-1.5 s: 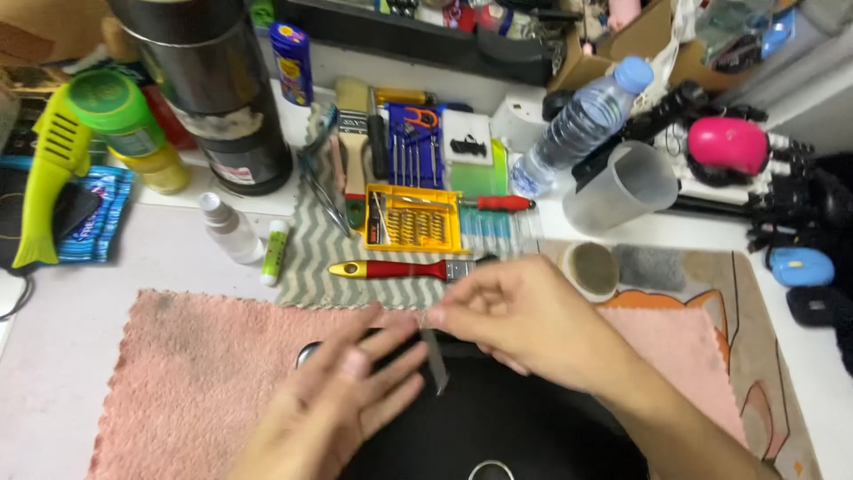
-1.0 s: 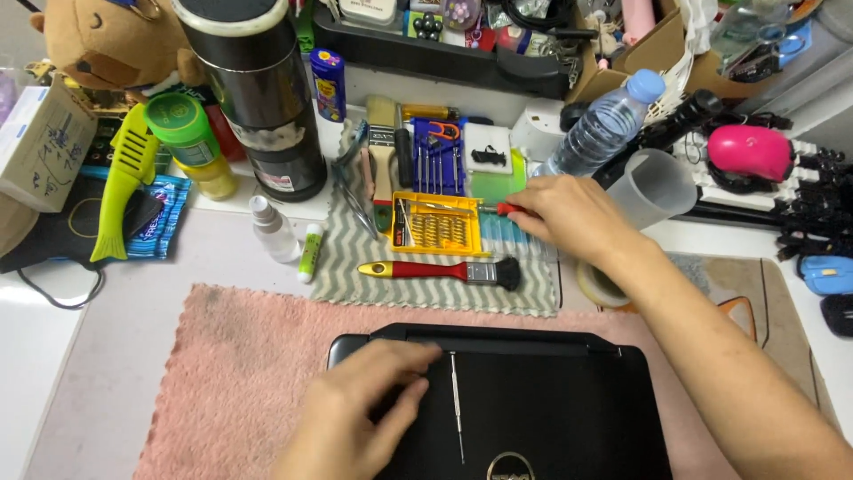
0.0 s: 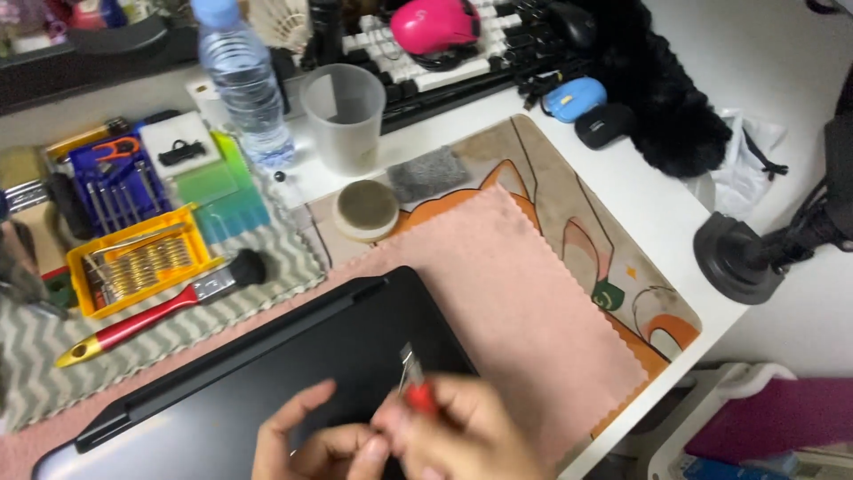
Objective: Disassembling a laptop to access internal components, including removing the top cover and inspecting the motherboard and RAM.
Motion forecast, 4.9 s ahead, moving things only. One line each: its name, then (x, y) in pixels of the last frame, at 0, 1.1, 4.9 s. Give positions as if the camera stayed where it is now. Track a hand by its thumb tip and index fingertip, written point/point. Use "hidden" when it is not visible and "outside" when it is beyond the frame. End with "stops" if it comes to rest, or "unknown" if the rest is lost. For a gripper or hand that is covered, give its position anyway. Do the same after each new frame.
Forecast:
thin silver precision screwdriver: (404, 373) (483, 301) (483, 301)
red-handled screwdriver: (418, 389) (509, 306) (514, 299)
left hand: (384, 432)/(333, 387) outside outside
right hand: (389, 415)/(388, 426) (502, 308)/(502, 294) (386, 231)/(352, 180)

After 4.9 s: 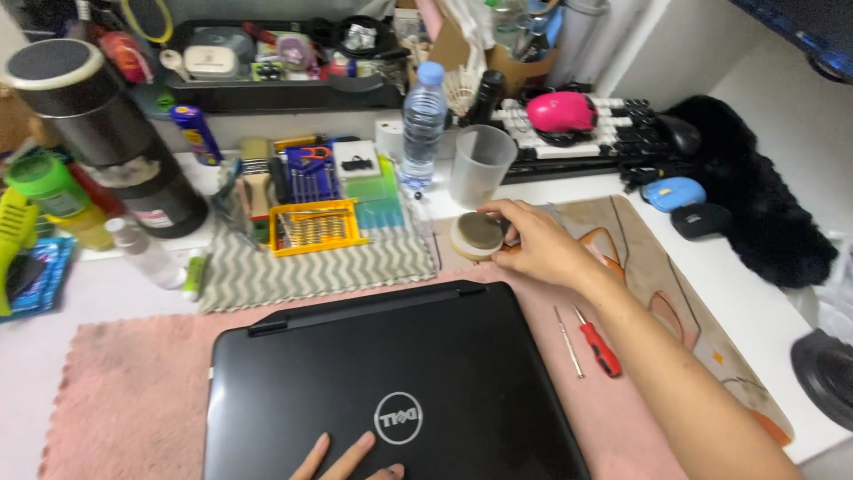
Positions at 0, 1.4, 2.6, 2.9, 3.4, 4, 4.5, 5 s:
thin silver precision screwdriver: (569, 343) (569, 343) (569, 343) (569, 343) (569, 343) (569, 343) (559, 323) (580, 339)
small clear spray bottle: (147, 253) (122, 271) (581, 215) stops
black Dell laptop: (393, 400) (393, 400) (393, 400) (393, 400) (389, 353) (382, 316) stops
left hand: outside/(405, 466) (151, 256)/(121, 258) outside outside (366, 247)/(328, 246) (323, 213)/(321, 200) (287, 453)/(291, 450) (153, 356)/(134, 332)
right hand: (496, 258)/(480, 212) (473, 285)/(465, 273) (611, 283)/(605, 277) outside outside (556, 421)/(563, 434) (564, 336)/(571, 331) (583, 323)/(584, 319)

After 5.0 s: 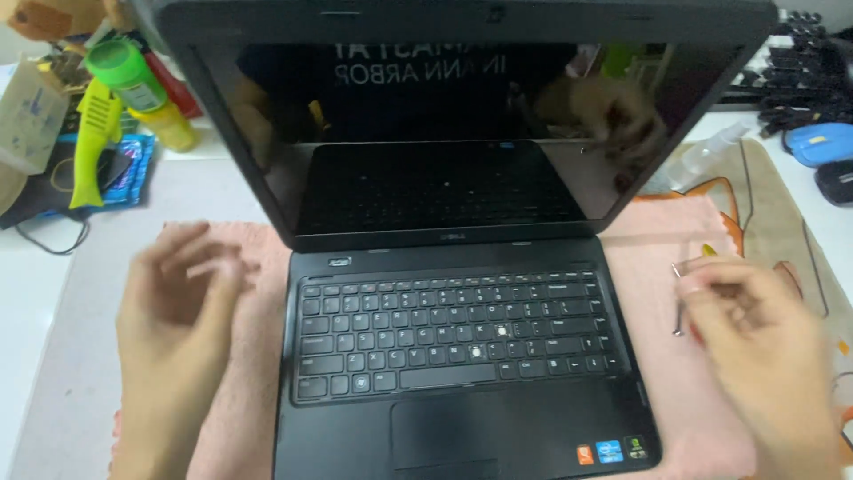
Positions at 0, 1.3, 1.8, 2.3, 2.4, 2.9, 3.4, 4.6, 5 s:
thin silver precision screwdriver: (680, 301) (346, 265) (351, 288) (351, 290) (350, 279) (342, 304) (341, 311) (389, 247) (451, 258)
left hand: (231, 259)/(213, 233) (300, 293)/(293, 206) (301, 291)/(290, 209) (304, 287)/(308, 212) (304, 288)/(307, 213) (300, 292)/(295, 211) (295, 297)/(292, 208) (271, 277)/(293, 222) (334, 299)/(329, 280)
right hand: (687, 284)/(689, 280) (323, 280)/(321, 272) (322, 293)/(315, 289) (327, 296)/(321, 293) (325, 290)/(319, 288) (318, 306)/(315, 298) (315, 313)/(311, 299) (371, 267)/(368, 261) (429, 271)/(431, 265)

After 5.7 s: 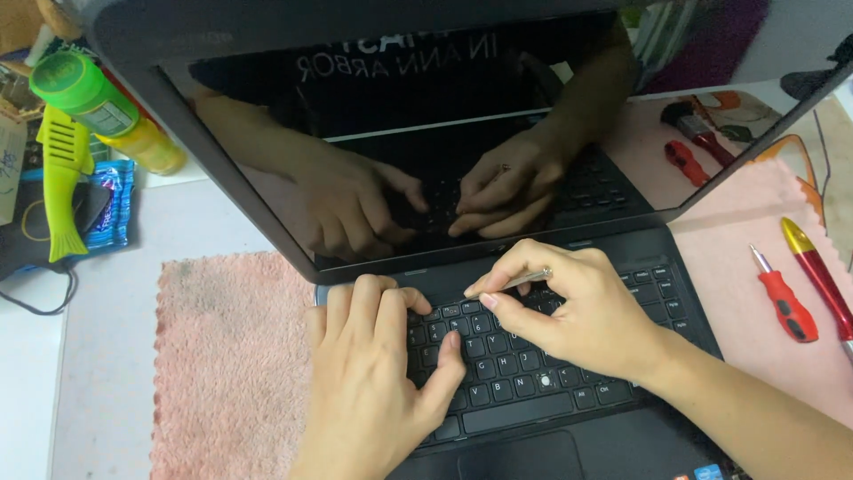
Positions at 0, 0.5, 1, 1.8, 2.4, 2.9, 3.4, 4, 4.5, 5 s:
thin silver precision screwdriver: (517, 281) (499, 344) (472, 262) (604, 261) (624, 258) (621, 258) (611, 265) (714, 237) (716, 239) (701, 232)
left hand: (454, 338)/(420, 318) (451, 335)/(417, 321) (447, 319)/(428, 317) (438, 310)/(429, 321) (435, 307)/(426, 316) (433, 307)/(425, 315) (435, 308)/(426, 315) (433, 309)/(424, 314) (424, 307)/(413, 310) (421, 307)/(414, 311)
right hand: (486, 300)/(481, 291) (472, 332)/(473, 326) (462, 295)/(463, 286) (581, 282)/(575, 279) (596, 282)/(592, 284) (598, 281)/(596, 283) (592, 288)/(603, 289) (685, 255)/(659, 251) (701, 256)/(677, 262) (685, 256)/(677, 265)

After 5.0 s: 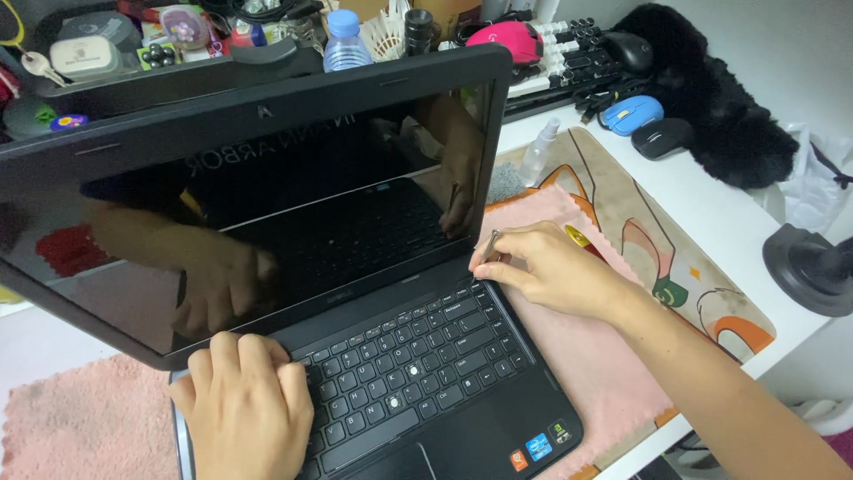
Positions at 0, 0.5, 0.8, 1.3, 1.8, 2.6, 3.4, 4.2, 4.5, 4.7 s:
thin silver precision screwdriver: (486, 251) (493, 255) (491, 250) (493, 247) (491, 249) (485, 272) (512, 306) (517, 269) (518, 281) (514, 290)
left hand: (281, 367)/(278, 373) (282, 366)/(278, 372) (282, 365)/(278, 372) (282, 363)/(280, 370) (282, 363)/(279, 368) (280, 363)/(279, 368) (280, 364)/(280, 368) (267, 375)/(273, 389) (272, 373)/(272, 397) (275, 376)/(270, 390)
right hand: (478, 271)/(482, 279) (474, 278)/(499, 282) (474, 272)/(484, 275) (473, 271)/(488, 274) (467, 269)/(494, 278) (468, 290)/(474, 288) (479, 304)/(481, 298) (487, 276)/(482, 275) (484, 280)/(479, 281) (480, 284)/(477, 286)

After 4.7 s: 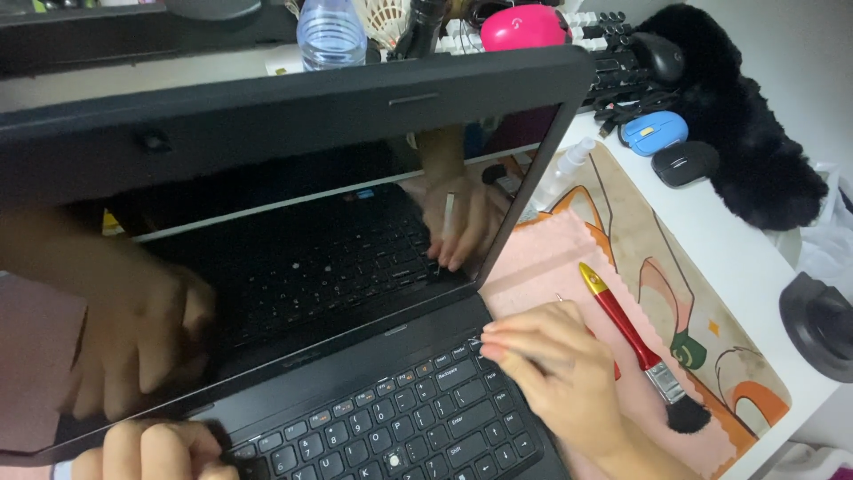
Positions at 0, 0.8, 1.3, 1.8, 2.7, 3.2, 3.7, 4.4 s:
thin silver precision screwdriver: (529, 360) (536, 345) (529, 373) (532, 344) (595, 307) hidden hidden hidden
black laptop keyboard: (357, 437) (357, 437) (357, 437) (337, 466) outside outside outside outside
left hand: (212, 450)/(205, 468) (244, 455)/(231, 452) (393, 431)/(357, 386) (393, 396)/(363, 400) outside unknown
right hand: (486, 346)/(483, 348) (493, 345)/(488, 340) (487, 357)/(487, 355) (496, 347)/(490, 340) (579, 300)/(551, 304) outside/(369, 426) outside outside

